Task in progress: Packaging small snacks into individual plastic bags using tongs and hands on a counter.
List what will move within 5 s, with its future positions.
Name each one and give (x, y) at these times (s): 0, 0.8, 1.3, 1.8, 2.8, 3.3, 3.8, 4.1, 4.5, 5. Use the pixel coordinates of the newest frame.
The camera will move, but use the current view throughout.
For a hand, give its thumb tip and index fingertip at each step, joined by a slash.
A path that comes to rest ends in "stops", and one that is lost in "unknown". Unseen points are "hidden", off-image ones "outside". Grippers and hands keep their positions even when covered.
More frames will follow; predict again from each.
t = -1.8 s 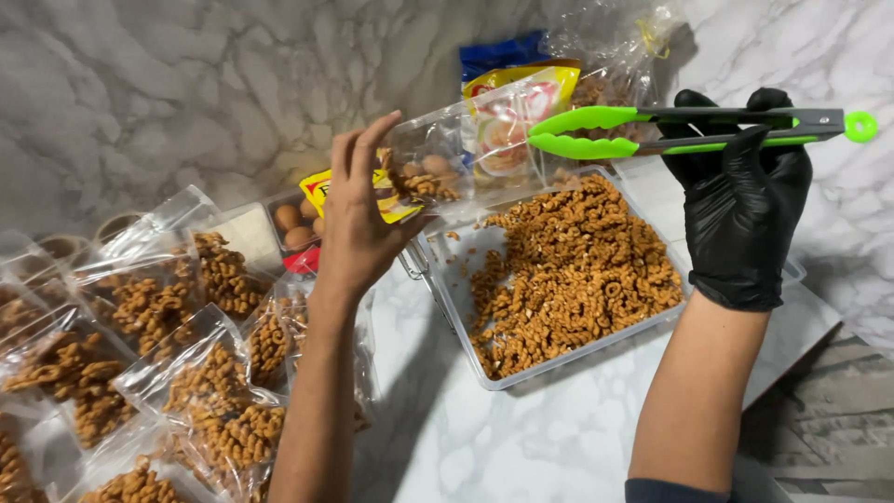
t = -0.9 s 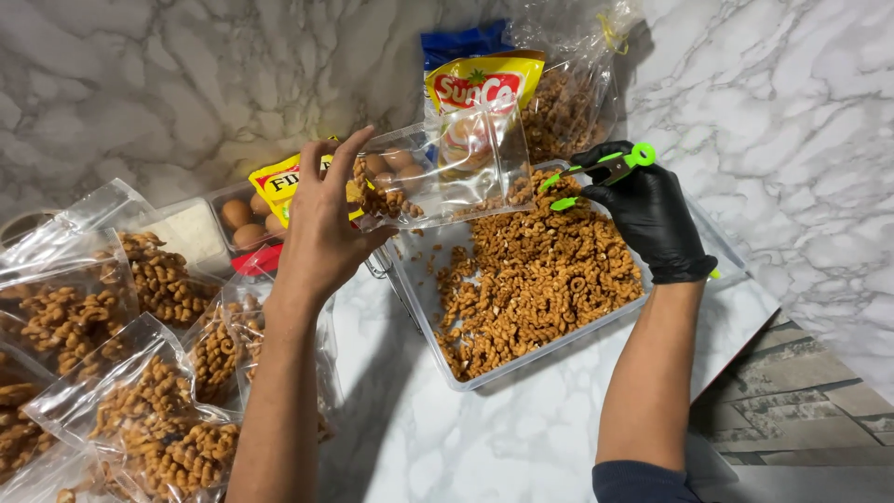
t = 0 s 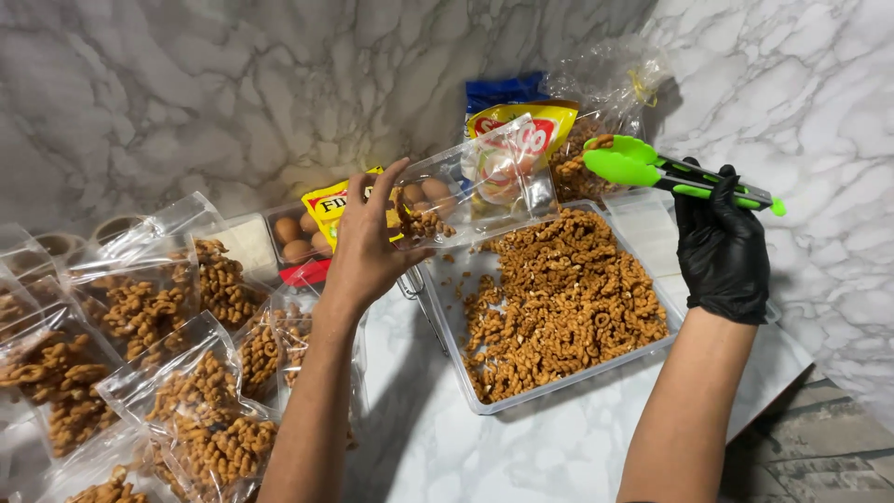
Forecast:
green and black tongs: (677, 176) (630, 168) (648, 187) (597, 202) (550, 206) (558, 197) (577, 189) (599, 187) stops
partly filled clear plastic bag: (472, 190) (464, 177) (454, 217) (462, 241) (477, 228) (482, 213) (492, 203) (514, 198) (518, 199) (524, 199)
filled clear snack bag: (353, 405) (353, 405) (353, 405) (353, 405) (353, 405) (353, 405) (353, 405) (353, 405) (345, 431) (307, 299)
twisted brown snack piece: (598, 142) (544, 141) (445, 234) (449, 255) (437, 238) hidden hidden hidden hidden hidden
left hand: (431, 256)/(409, 162) (432, 248)/(402, 155) (401, 266)/(392, 196) (413, 289)/(398, 215) (426, 288)/(407, 198) (440, 263)/(387, 177) (413, 275)/(375, 208) (360, 340)/(352, 301) (363, 352)/(344, 349) (294, 235)/(291, 240)
right hand: (723, 190)/(727, 168) (672, 180)/(677, 160) (665, 192)/(677, 168) (602, 210)/(613, 179) (559, 203)/(567, 178) (571, 203)/(582, 172) (576, 197)/(595, 168) (600, 194)/(621, 166) (603, 197)/(624, 167) (608, 195)/(627, 169)

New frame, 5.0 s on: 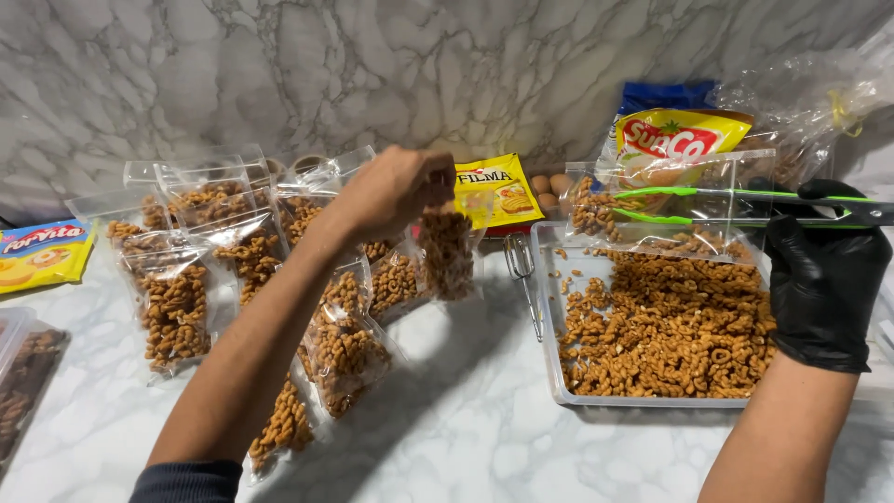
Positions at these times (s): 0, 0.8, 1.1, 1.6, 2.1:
filled clear snack bag: (447, 245) (422, 177) (414, 163) stops
left hand: (443, 192)/(439, 197) (424, 119)/(419, 128) (418, 110)/(409, 115) (423, 130)/(422, 68) (434, 251)/(432, 228)
right hand: (770, 216)/(802, 192) (758, 217)/(789, 195) stops

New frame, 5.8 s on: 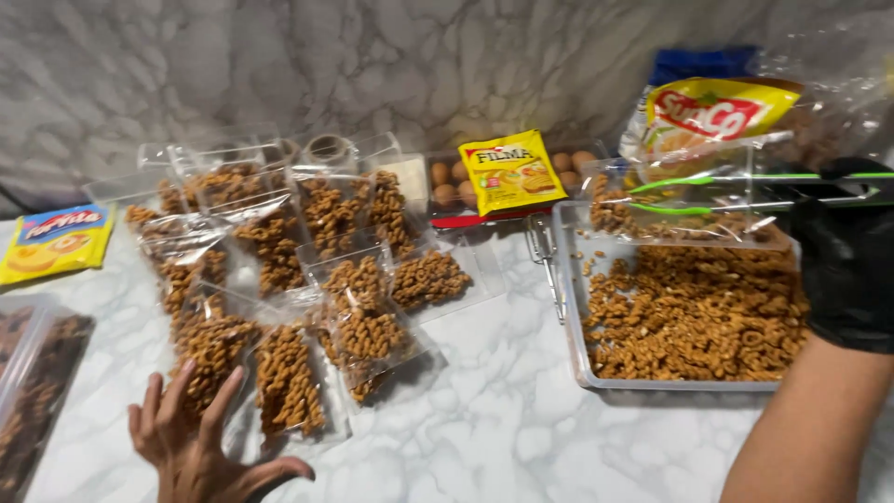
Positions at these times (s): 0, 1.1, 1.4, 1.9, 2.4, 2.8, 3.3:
green and black tongs: (775, 191) (796, 206) (825, 207) (777, 197) (840, 190) outside (862, 216)
partly filled clear plastic bag: (682, 196) (666, 213) (670, 213) (670, 194) (663, 192) (636, 187) (639, 200)
left hand: (308, 468)/(231, 376) (590, 250)/(597, 172) (599, 249)/(596, 165) (615, 248)/(598, 161) (622, 248)/(586, 167) (610, 241)/(564, 172) (603, 255)/(562, 182)
right hand: (788, 201)/(829, 171) (800, 212)/(832, 180) (839, 216)/(866, 180) (793, 205)/(825, 167) (866, 202)/outside outside (852, 204)/(891, 199)

